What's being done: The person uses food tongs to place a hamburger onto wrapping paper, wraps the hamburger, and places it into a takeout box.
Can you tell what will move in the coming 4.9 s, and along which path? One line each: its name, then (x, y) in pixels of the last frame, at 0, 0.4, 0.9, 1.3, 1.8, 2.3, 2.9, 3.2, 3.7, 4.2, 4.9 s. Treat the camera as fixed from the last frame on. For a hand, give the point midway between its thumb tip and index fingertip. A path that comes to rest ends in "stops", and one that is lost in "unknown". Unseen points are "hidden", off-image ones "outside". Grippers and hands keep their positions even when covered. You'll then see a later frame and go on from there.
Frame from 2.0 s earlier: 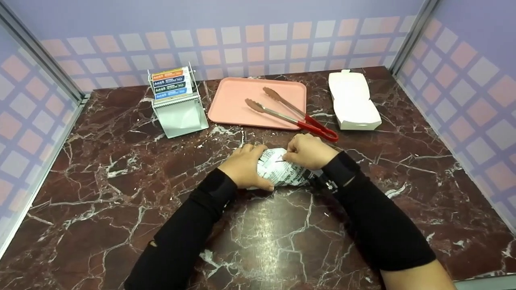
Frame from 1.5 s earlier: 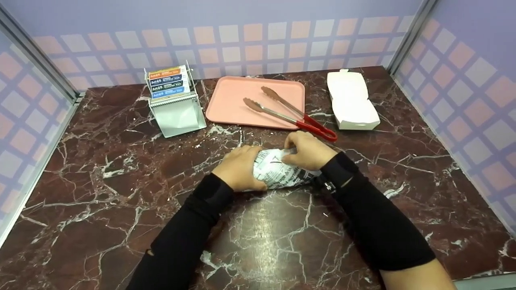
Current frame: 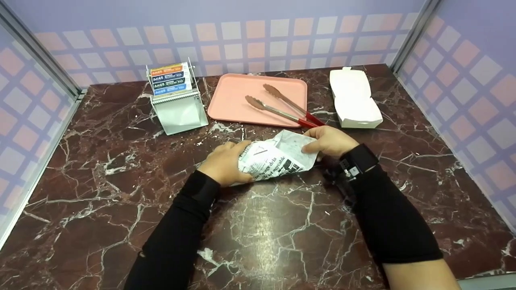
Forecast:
hamburger wrapped in printed paper: (268, 159) (268, 159) (267, 159) (265, 158) (263, 158) (260, 159) (255, 162) (256, 162) (253, 161) (252, 164) (251, 166)
left hand: (249, 157) (250, 156) (249, 155) (249, 155) (250, 155) (250, 156) (253, 156) (253, 157) (264, 162) (252, 157) (237, 159)
right hand: (298, 147) (290, 141) (281, 139) (282, 134) (276, 129) (269, 128) (258, 136) (258, 140) (252, 147) (252, 150) (249, 154)

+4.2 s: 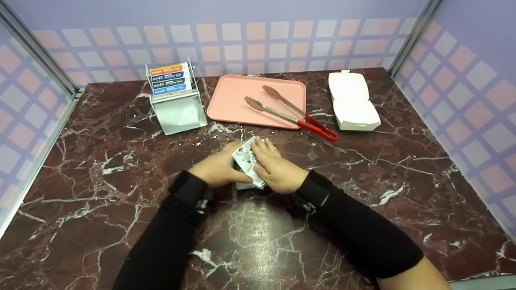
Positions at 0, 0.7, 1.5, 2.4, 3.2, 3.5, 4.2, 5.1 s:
left hand: (251, 158) (236, 160) (239, 163) (244, 166) (241, 168) (243, 160) (251, 159) (158, 116)
right hand: (251, 151) (248, 155) (253, 161) (256, 167) stops

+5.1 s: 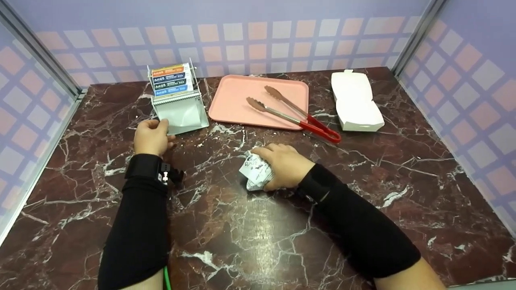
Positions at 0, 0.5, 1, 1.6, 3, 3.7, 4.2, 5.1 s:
left hand: (159, 117) (160, 116) (162, 116) (166, 117) (170, 125) (152, 113) (150, 99) (155, 94)

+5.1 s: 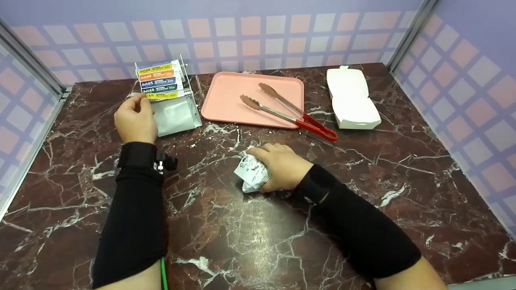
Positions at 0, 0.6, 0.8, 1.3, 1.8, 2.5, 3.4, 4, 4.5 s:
yellow label sticker: (164, 96) (168, 88) (176, 87) (227, 124) (244, 151) (239, 148) (240, 150) (242, 153) (240, 155)
left hand: (144, 93) (146, 86) (156, 88) (205, 119) (224, 139) (229, 143) (229, 148) (226, 148) (224, 150)

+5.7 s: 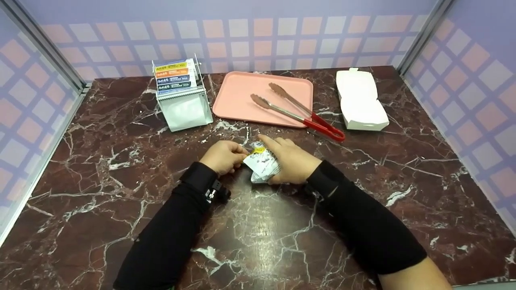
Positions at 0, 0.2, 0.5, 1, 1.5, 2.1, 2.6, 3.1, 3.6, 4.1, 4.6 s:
hamburger wrapped in printed paper: (264, 164) (262, 162) (262, 161) (263, 160) (262, 163) (263, 164) (262, 165) (262, 164) (267, 166) (259, 164) (241, 160)
left hand: (245, 154) (249, 154) (249, 153) (250, 154) (249, 140) (264, 151) (264, 154) (258, 146) (268, 155) (256, 154) (239, 151)
right hand: (261, 156) (260, 155) (259, 155) (259, 153) (261, 155) (263, 158) (260, 159) (262, 157) (265, 148) (307, 111) (345, 110)

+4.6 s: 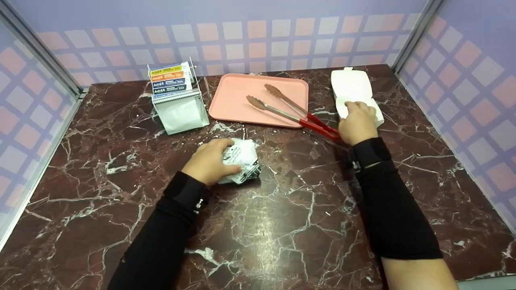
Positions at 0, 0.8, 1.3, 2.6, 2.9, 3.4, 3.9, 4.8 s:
hamburger wrapped in printed paper: (238, 161) (223, 158) (217, 157) (215, 154) (216, 154) (215, 153) (217, 146) (254, 154)
white clamshell takeout box: (356, 98) (361, 99) (335, 88) (261, 145) stops
left hand: (236, 152) (218, 150) (212, 148) (211, 147) (212, 149) (209, 147) (211, 143) (249, 150)
right hand: (340, 109) (350, 117) (306, 118) (251, 189) (248, 178) (271, 149) (271, 141) (260, 148)

